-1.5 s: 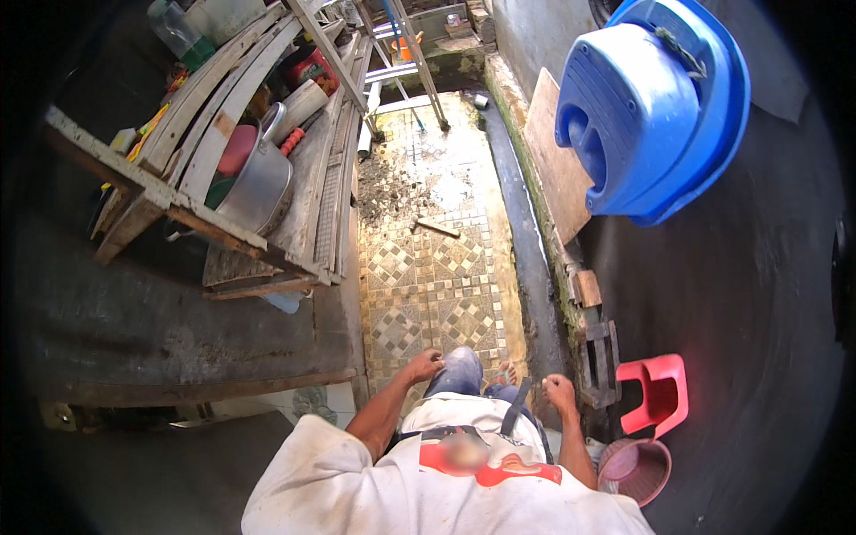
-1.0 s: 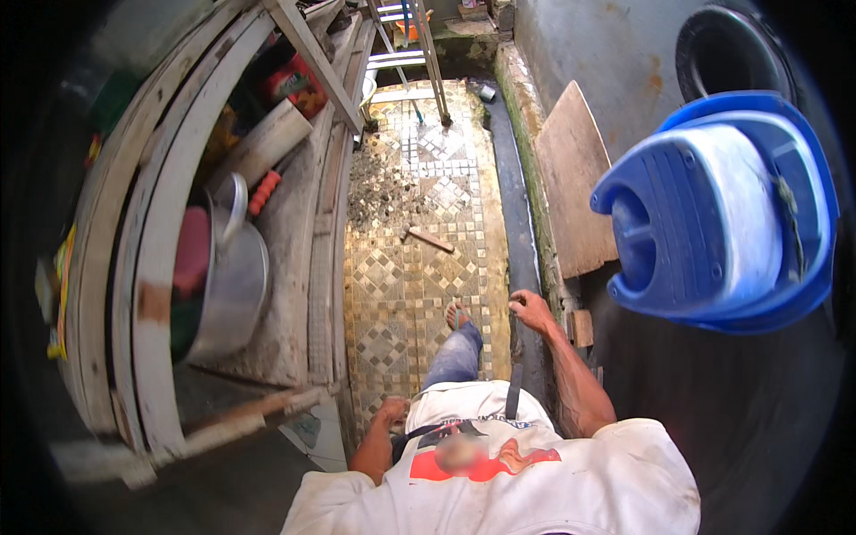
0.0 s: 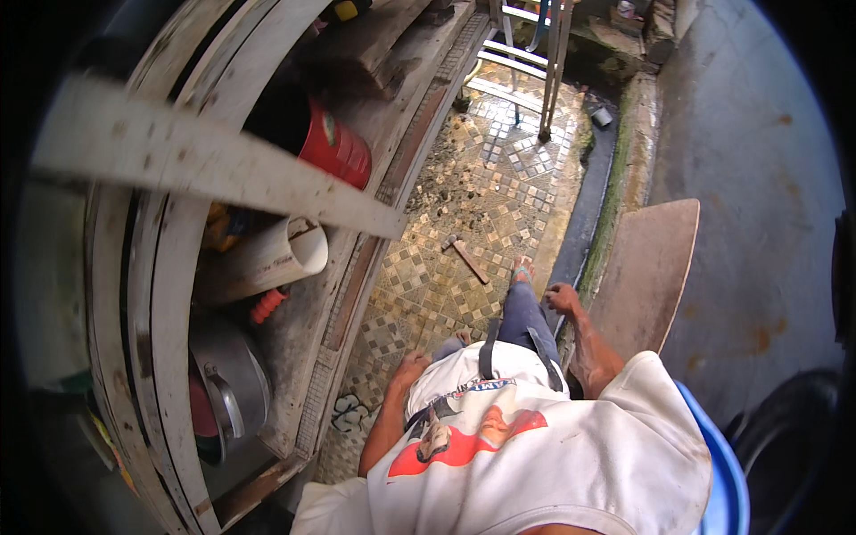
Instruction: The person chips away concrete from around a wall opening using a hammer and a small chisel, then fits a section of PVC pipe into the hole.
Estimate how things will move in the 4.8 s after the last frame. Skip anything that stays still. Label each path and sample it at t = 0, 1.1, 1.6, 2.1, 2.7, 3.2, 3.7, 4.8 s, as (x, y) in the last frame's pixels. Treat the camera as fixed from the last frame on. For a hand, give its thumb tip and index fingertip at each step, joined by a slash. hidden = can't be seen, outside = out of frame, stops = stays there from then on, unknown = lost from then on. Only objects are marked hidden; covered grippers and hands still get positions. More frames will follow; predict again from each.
wooden-handled hammer: (464, 258) (464, 257) (460, 257) (418, 264) (417, 188) (441, 234) (424, 197) (449, 202)
left hand: (430, 358)/(424, 352) (456, 321)/(444, 312) (445, 296)/(439, 289) (423, 271)/(414, 261) (417, 263)/(410, 252) (415, 265)/(407, 255) (414, 262)/(407, 256) (427, 261)/(419, 255)
right hand: (546, 295)/(546, 294) (486, 283)/(488, 278) (471, 279)/(473, 277) (417, 281)/(419, 283) (415, 197)/(417, 199) (435, 245)/(435, 246) (422, 206)/(423, 208) (445, 212)/(445, 213)

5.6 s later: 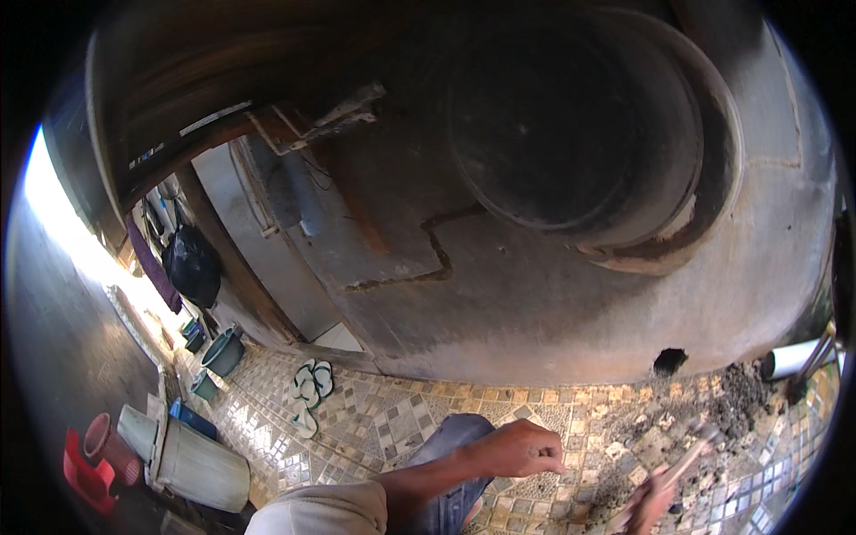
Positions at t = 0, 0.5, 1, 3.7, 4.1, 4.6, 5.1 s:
wooden-handled hammer: (678, 468) hidden hidden (583, 512) (580, 510) (576, 509) (572, 507)
left hand: (559, 466)/(557, 463) (541, 383)/(544, 376) (582, 366)/(579, 346) (159, 34)/(181, 52) unknown
right hand: (658, 471)/(654, 474) (573, 451)/(578, 453) (560, 429)/(567, 428) (564, 532)/(573, 527) (581, 495)/(588, 490) (585, 494)/(592, 488) (552, 528)/(557, 521)

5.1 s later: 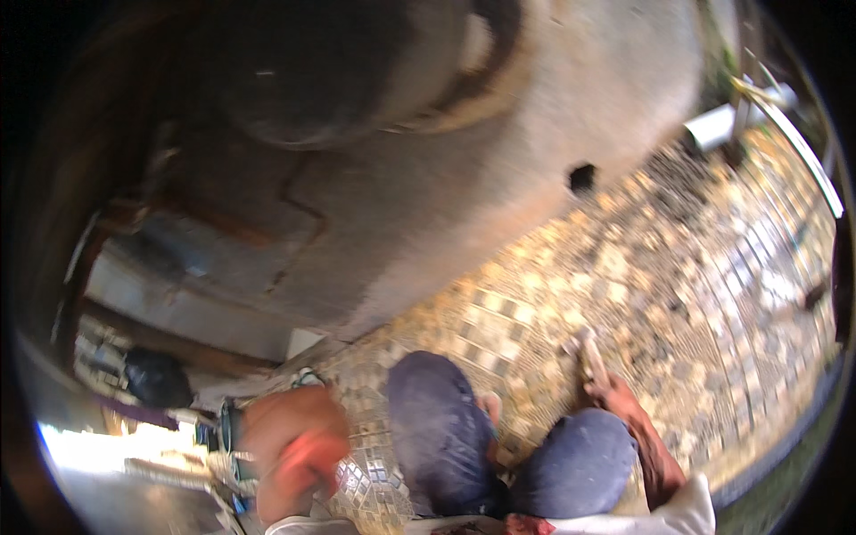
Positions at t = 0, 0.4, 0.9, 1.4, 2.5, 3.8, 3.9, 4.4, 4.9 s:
wooden-handled hammer: (594, 362) (641, 403) (702, 370) (817, 372) (777, 292) (679, 279) (736, 318) (721, 308) (705, 293)
chisel with red-orange grip: (310, 461) (575, 275) (643, 254) (666, 279) (625, 217) (627, 219) (628, 220) (615, 220) (599, 238)
left hand: (332, 437)/(342, 410) (573, 281)/(564, 279) (658, 221)/(651, 236) (653, 281)/(657, 280) (633, 229)/(640, 227) (627, 224)/(630, 225) (630, 228)/(633, 229) (618, 230)/(620, 228) (599, 243)/(606, 245)
right hand: (588, 391)/(589, 383) (621, 434)/(636, 416) (670, 412)/(690, 389) (786, 388)/(780, 393) (766, 276)/(757, 256) (653, 283)/(645, 290) (737, 312)/(722, 297) (716, 289)/(704, 290) (680, 287)/(670, 301)

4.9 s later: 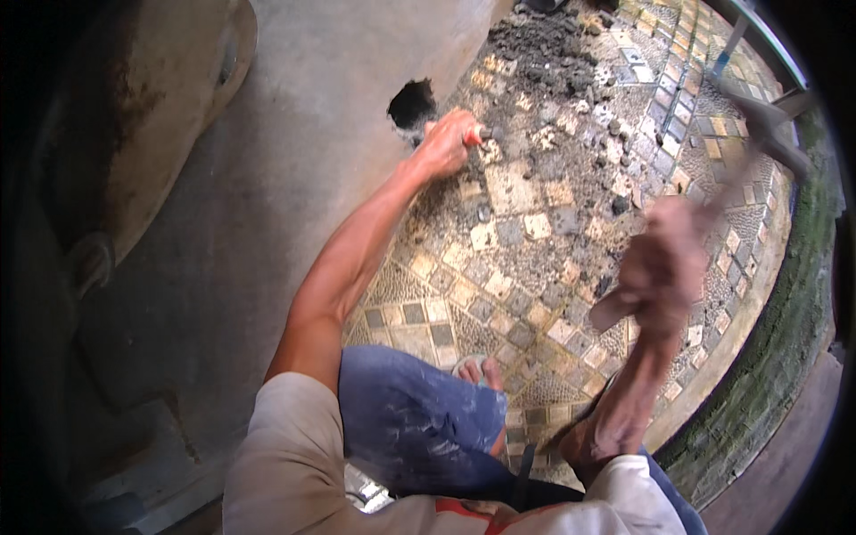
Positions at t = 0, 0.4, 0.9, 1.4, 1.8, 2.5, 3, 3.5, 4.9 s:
wooden-handled hammer: (716, 203) (543, 200) (531, 187) (520, 185) (726, 275) (529, 202) (520, 202) (493, 211) (577, 227)
chisel with red-orange grip: (461, 135) (471, 144) (457, 118) (454, 116) (465, 119) (452, 126) (454, 139) (437, 162) (488, 115)
left hand: (464, 141)/(475, 140) (469, 145)/(480, 144) (464, 119)/(475, 116) (458, 128)/(470, 124) (464, 126)/(477, 120) (454, 132)/(463, 126) (452, 135)/(466, 130) (452, 168)/(455, 162) (511, 123)/(508, 123)
right hand: (673, 203)/(650, 219) (515, 221)/(511, 239) (502, 219)/(507, 233) (515, 212)/(519, 223) (726, 209)/(699, 221) (500, 229)/(508, 244) (494, 223)/(500, 238) (476, 242)/(488, 253) (552, 242)/(555, 258)

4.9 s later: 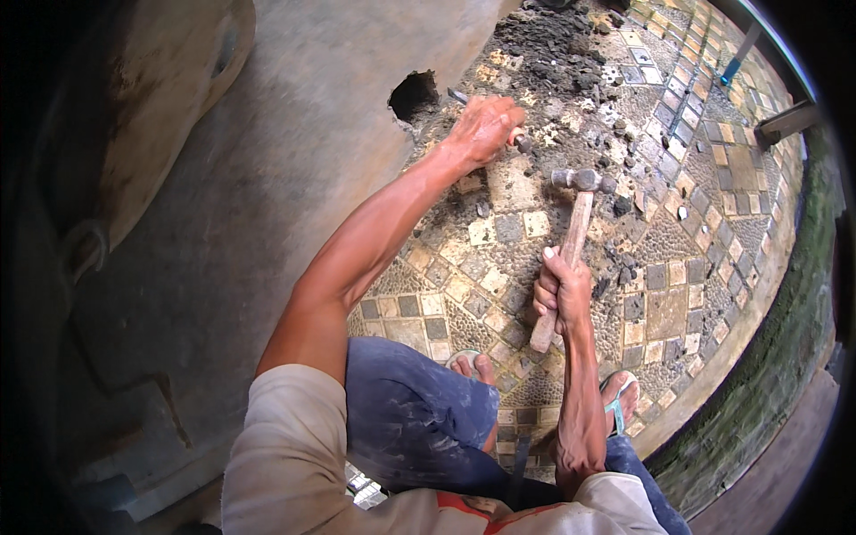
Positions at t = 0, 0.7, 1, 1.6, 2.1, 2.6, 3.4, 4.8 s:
wooden-handled hammer: (576, 234) (761, 328) (546, 198) (679, 276) (490, 204) (622, 273) (595, 261) (641, 255)
chisel with red-orange grip: (492, 119) (491, 108) (458, 107) (476, 122) (428, 113) (458, 133) (402, 119) (427, 111)
left hand: (514, 127)/(512, 127) (507, 113)/(508, 117) (471, 113)/(475, 112) (493, 127)/(489, 125) (444, 115)/(441, 117) (476, 138)/(469, 137) (415, 121)/(414, 115) (441, 117)/(444, 112)
right hand: (551, 249)/(553, 265) (786, 306)/(757, 318) (515, 228)/(525, 249) (628, 271)/(613, 290) (471, 229)/(477, 247) (547, 264)/(547, 280) (537, 269)/(542, 287) (568, 248)/(569, 272)

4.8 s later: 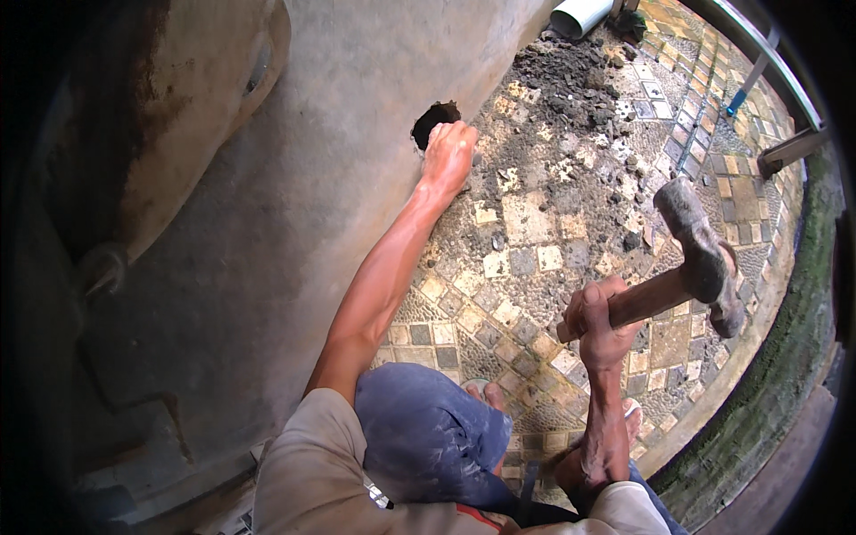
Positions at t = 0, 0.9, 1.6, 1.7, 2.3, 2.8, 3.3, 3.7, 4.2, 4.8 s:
wooden-handled hammer: (655, 294) (712, 262) (699, 250) stops
chisel with red-orange grip: (455, 140) (558, 228) (527, 303) (534, 321) (497, 160) (474, 128) (479, 120) (489, 122) (480, 133) (485, 193)
left hand: (468, 147)/(471, 143) (568, 237)/(570, 222) (529, 361)/(542, 347) (531, 382)/(544, 368) (373, 414)/(370, 391) (389, 461)/(386, 441) (388, 444)/(386, 424) (385, 442)/(383, 422) (385, 439)/(383, 419) (395, 429)/(392, 409)
right hand: (590, 287)/(590, 309) (720, 302)/(728, 292) (610, 311)/(599, 314) (559, 323)/(534, 349) (502, 162)/(506, 162) (482, 128)/(470, 123) (492, 120)/(477, 114) (500, 126)/(486, 123) (502, 133)/(483, 132) (496, 198)/(493, 194)

